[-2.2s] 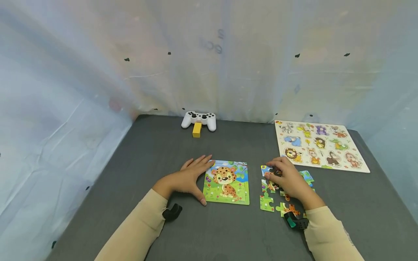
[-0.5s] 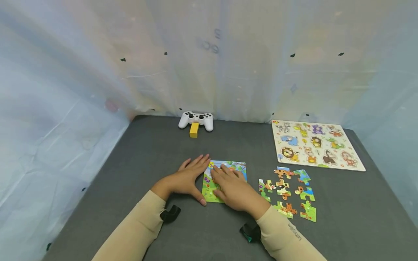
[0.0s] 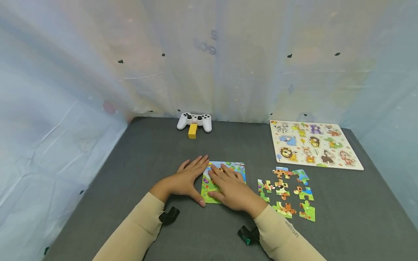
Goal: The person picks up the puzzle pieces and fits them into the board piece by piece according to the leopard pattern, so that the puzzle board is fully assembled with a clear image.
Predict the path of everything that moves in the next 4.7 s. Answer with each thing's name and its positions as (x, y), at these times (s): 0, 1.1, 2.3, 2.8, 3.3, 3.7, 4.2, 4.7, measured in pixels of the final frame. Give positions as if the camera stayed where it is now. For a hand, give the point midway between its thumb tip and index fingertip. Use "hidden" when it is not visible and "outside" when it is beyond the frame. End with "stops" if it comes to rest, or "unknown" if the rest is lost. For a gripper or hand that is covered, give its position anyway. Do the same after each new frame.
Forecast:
leopard forehead puzzle piece: (282, 173) (282, 173) (282, 173) (284, 171) (277, 168) (258, 171) (235, 175) (226, 172)
right hand: (206, 183) (246, 171) (284, 171) (285, 171) (279, 166) (260, 169) (235, 171) (226, 166)

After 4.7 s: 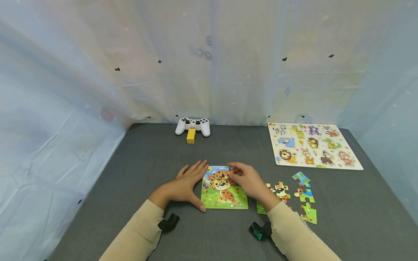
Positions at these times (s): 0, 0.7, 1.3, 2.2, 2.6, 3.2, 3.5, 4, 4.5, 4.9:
sky and leaves corner puzzle piece: (301, 178) (301, 178) (301, 178) (301, 178) (301, 178) (301, 178) (301, 178) (301, 176) (292, 174) (272, 174)
right hand: (225, 170) (217, 186) (219, 178) (296, 155) (321, 154) (300, 174) (298, 178) (299, 175) (289, 170) (271, 171)

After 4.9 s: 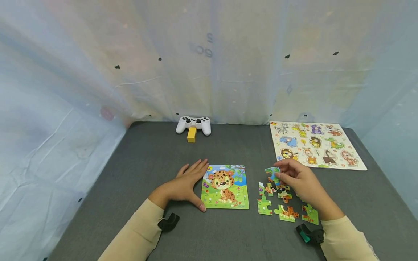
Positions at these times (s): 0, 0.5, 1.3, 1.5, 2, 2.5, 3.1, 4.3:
sky and leaves corner puzzle piece: (273, 175) (245, 177) (238, 175) stops
flowers and leopard cheek puzzle piece: (266, 189) (266, 189) (266, 189) (266, 189) (266, 189) (266, 189) (266, 189) (257, 182)
right hand: (273, 171) (248, 174) (238, 172) (234, 182) (233, 184) (257, 169) (272, 172) (258, 182)

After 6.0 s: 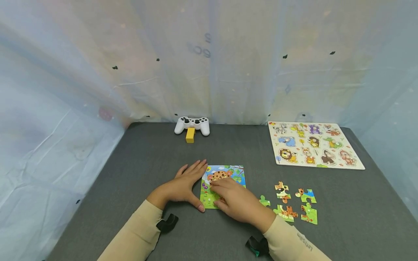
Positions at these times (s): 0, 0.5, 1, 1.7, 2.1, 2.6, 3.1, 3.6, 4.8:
green grass corner puzzle piece: (265, 202) (265, 202) (265, 202) (265, 202) (265, 202) (265, 202) (265, 202) (259, 201) (233, 195)
right hand: (209, 196) (205, 199) (206, 198) (222, 180) (248, 174) (283, 165) (259, 200) (258, 205) (228, 191)

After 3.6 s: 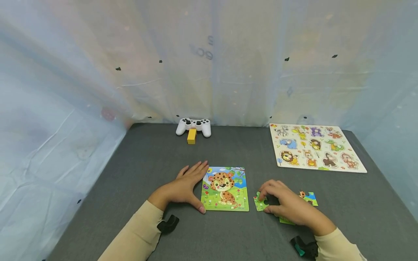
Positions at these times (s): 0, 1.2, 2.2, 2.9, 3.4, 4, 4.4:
green grass corner puzzle piece: (261, 203) (234, 197) (215, 197) (212, 199) stops
right hand: (259, 207) (229, 193) (209, 196) (209, 203) (215, 199) (250, 183) (287, 170)

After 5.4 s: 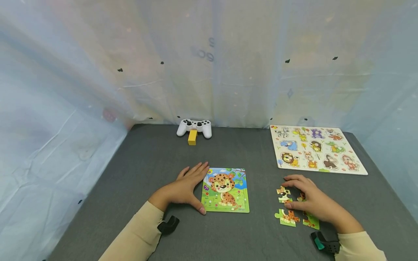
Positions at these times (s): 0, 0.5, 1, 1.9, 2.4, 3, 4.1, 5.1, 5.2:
leopard face puzzle piece: (284, 194) (283, 190) (267, 192) (233, 194) (227, 189) stops
right hand: (280, 195) (280, 187) (266, 188) (231, 188) (226, 187) (219, 198) (231, 197) (313, 172) (318, 171)

